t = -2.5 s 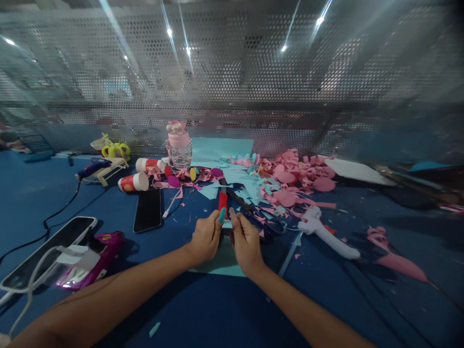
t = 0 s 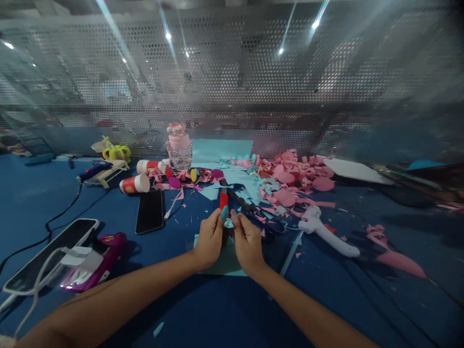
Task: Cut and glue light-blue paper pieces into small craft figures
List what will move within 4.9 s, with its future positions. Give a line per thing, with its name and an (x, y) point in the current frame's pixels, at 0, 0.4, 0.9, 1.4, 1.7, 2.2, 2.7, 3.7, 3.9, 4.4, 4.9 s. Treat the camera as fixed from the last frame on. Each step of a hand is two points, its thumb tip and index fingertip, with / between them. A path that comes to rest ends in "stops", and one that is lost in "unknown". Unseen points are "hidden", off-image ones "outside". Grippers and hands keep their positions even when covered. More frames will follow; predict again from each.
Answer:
left hand: (224, 214)/(225, 225) (224, 217)/(220, 228) (225, 214)/(225, 224) (223, 217)/(222, 228) (221, 216)/(220, 225) (221, 217)/(223, 223) (221, 219)/(221, 229) (232, 224)/(226, 212) (233, 228)/(224, 221) (224, 219)/(224, 226) (221, 218)/(221, 228)

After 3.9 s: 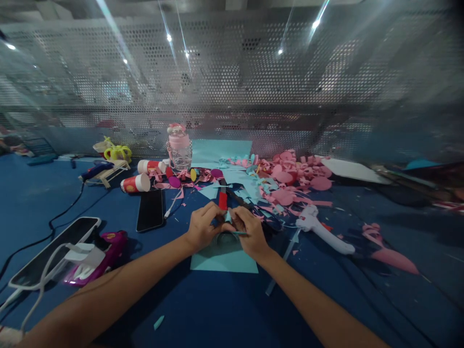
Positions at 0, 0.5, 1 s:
left hand: (231, 225)/(223, 219) (222, 217)/(223, 224) (220, 216)/(220, 225)

